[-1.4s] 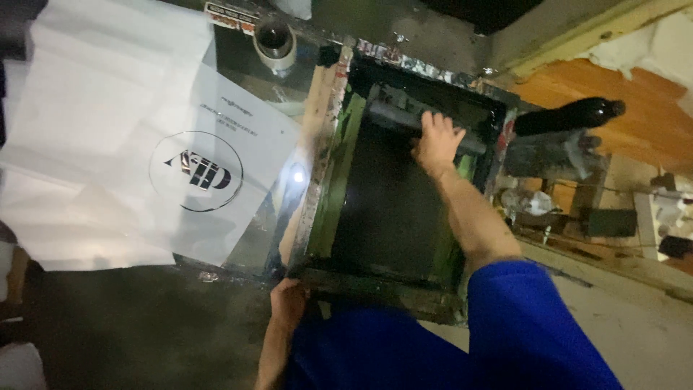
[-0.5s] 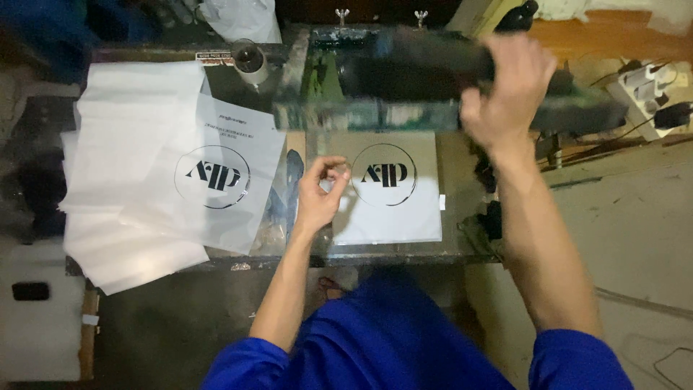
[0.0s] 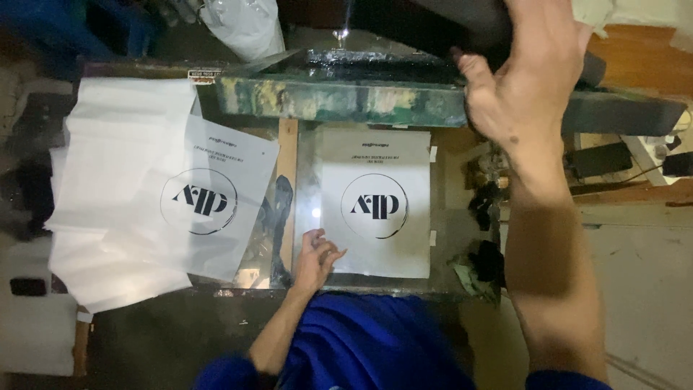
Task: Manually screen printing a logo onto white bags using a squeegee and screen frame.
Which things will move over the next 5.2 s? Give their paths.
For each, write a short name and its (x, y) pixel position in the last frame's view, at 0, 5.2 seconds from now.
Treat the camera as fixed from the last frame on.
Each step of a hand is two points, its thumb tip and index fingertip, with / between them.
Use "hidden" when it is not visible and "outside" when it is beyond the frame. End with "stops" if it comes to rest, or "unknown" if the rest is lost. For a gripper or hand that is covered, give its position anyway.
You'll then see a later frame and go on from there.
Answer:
left hand: (340, 252)/(334, 251) (118, 205)/(89, 218)

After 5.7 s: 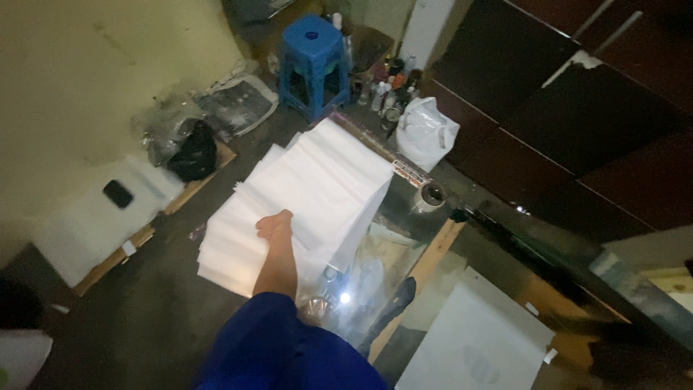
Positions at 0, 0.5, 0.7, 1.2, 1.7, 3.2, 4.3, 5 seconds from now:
hinged screen printing frame: hidden hidden (621, 299) (637, 312) outside outside stops
bunch of blank white bags: (314, 195) (318, 191) (328, 186) (366, 192) outside (473, 373) (472, 376) (480, 376)
left hand: (289, 213)/(264, 225) (281, 216)/(264, 210) (309, 188)/(284, 180) (363, 185)/(362, 152) (444, 362)/(456, 341) (460, 325)/(427, 303) (465, 314)/(448, 297) (475, 302)/(464, 282)

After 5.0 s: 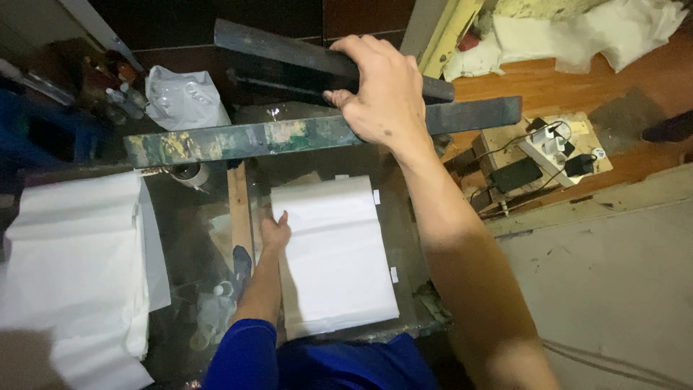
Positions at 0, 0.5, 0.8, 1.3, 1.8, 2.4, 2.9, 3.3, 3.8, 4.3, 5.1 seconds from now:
black squeegee: (325, 70) (317, 66) (320, 70) (338, 75) (335, 83) (325, 83) (343, 159) (355, 213) (342, 221) (326, 167) (343, 280)
hinged screen printing frame: (319, 132) (311, 133) (313, 129) (323, 132) (323, 130) (319, 136) (328, 187) (334, 223) (336, 236) (331, 226) (328, 224)
bunch of blank white bags: (334, 256) (328, 243) (326, 247) (335, 249) (333, 251) (331, 230) (331, 270) (309, 357) hidden hidden hidden
left hand: (283, 213)/(268, 205) (359, 253)/(345, 226) (357, 251)/(344, 221) (297, 235)/(269, 226) (299, 286)/(276, 287) (352, 244)/(346, 222) (300, 255)/(280, 250) (279, 320)/(268, 309) (249, 335)/(270, 328) (247, 328)/(265, 327) (255, 325)/(262, 332)
right hand: (329, 97)/(333, 54) (326, 96)/(331, 52) (327, 92)/(329, 45) (333, 90)/(351, 51) (334, 91)/(355, 55) (332, 98)/(351, 67) unknown

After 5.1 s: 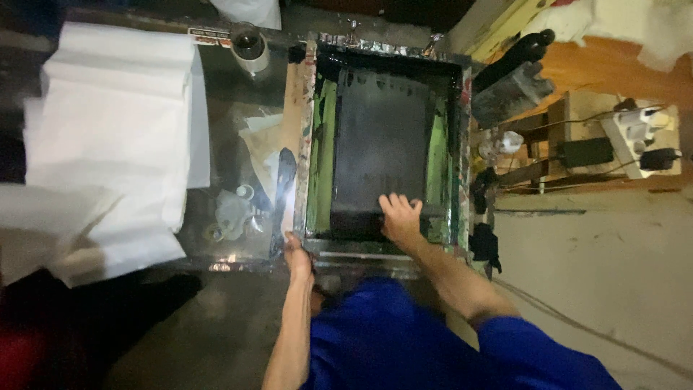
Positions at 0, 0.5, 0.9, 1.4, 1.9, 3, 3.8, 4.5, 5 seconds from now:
black squeegee: (384, 217) (397, 112) (442, 196) (538, 26) outside (386, 125) (382, 154) (420, 196) outside
hinged screen printing frame: (384, 157) (385, 156) (406, 145) (477, 71) (429, 43) (379, 148) (380, 144) (397, 139) (457, 53)
white bag with logo: hidden hidden (374, 247) (381, 189) (274, 172) (243, 149) (243, 149) (243, 149) hidden
white bag with logo: hidden hidden hidden hidden hidden hidden hidden (367, 243) (374, 183)
left hand: (291, 235)/(291, 244) (292, 226)/(297, 238) (289, 212)/(280, 208) (347, 228)/(340, 224) (201, 206)/(216, 188) (284, 217)/(281, 228) (284, 224)/(287, 230) (268, 208)/(297, 226) (335, 222)/(326, 220)
right hand: (385, 222)/(385, 204) (393, 126)/(394, 101) (443, 214)/(450, 187) (539, 70)/(564, 23) (554, 13)/outside (382, 139)/(382, 115) (386, 156)/(384, 138) (433, 212)/(437, 185) (520, 28)/outside

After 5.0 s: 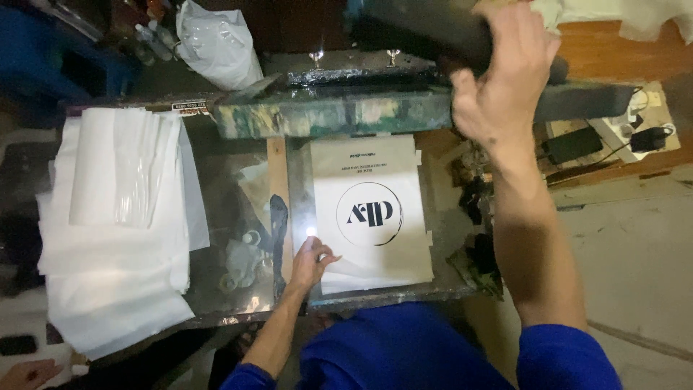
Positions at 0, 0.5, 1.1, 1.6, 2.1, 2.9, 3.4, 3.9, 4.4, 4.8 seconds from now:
black squeegee: (455, 32) outside (395, 251) (376, 107) (381, 239) (366, 120) (414, 207) outside outside (426, 4)
hinged screen printing frame: (406, 100) (418, 53) (375, 186) (370, 183) (365, 185) (359, 177) (374, 167) (399, 72) (398, 28) (363, 92)
white bag with logo: (370, 213) (302, 209) (171, 243) (171, 243) hidden hidden hidden hidden hidden hidden
white bag with logo: hidden hidden hidden hidden hidden hidden (360, 270) (367, 207) (363, 205) (247, 219)
left hand: (340, 256)/(332, 255) (230, 249)/(233, 231) (328, 289)/(313, 273) (325, 287)/(311, 272) (322, 291)/(302, 274) (318, 285)/(301, 273) (303, 243)/(284, 226) (339, 261)/(330, 253) (320, 250)/(315, 246) (165, 240)/(167, 228)
right hand: (458, 68)/(477, 13) outside (407, 255)/(403, 238) (370, 117)/(371, 94) (382, 249)/(378, 225) (366, 142)/(363, 114) (425, 222)/(427, 194) (443, 38)/outside outside (452, 55)/(465, 4)

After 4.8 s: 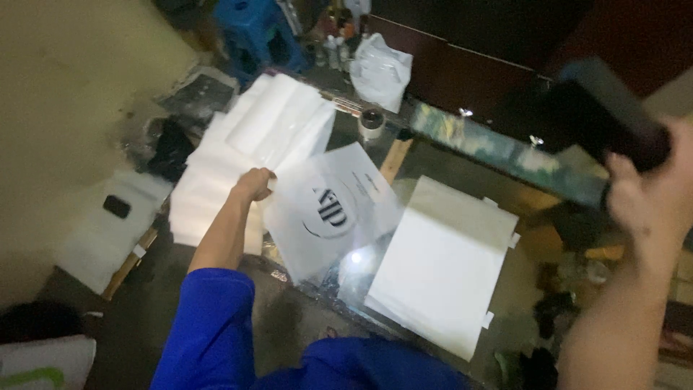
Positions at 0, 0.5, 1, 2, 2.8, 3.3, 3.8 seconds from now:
black squeegee: (612, 114) (450, 269) (489, 163) (454, 229) (473, 263) (611, 103) (630, 96)
hinged screen printing frame: (509, 157) (454, 238) (455, 223) (450, 220) (475, 214) (551, 146) (565, 138)
white bag with logo: (330, 211) (298, 202) (298, 202) (298, 202) (298, 202) hidden hidden
white bag with logo: hidden hidden hidden hidden (417, 297) (436, 246) (349, 213)
left hand: (268, 191)/(273, 183) (364, 297)/(352, 286) (364, 289)/(352, 283) (360, 291)/(340, 269) (371, 247)/(361, 221) (384, 275)/(379, 273) (277, 197)/(291, 191)
right hand: (615, 163)/(651, 129) (453, 279)/(458, 261) (478, 173)/(487, 152) (452, 232)/(454, 217) (486, 283)/(498, 261) (591, 132)/(630, 95) (598, 102)/(659, 79)

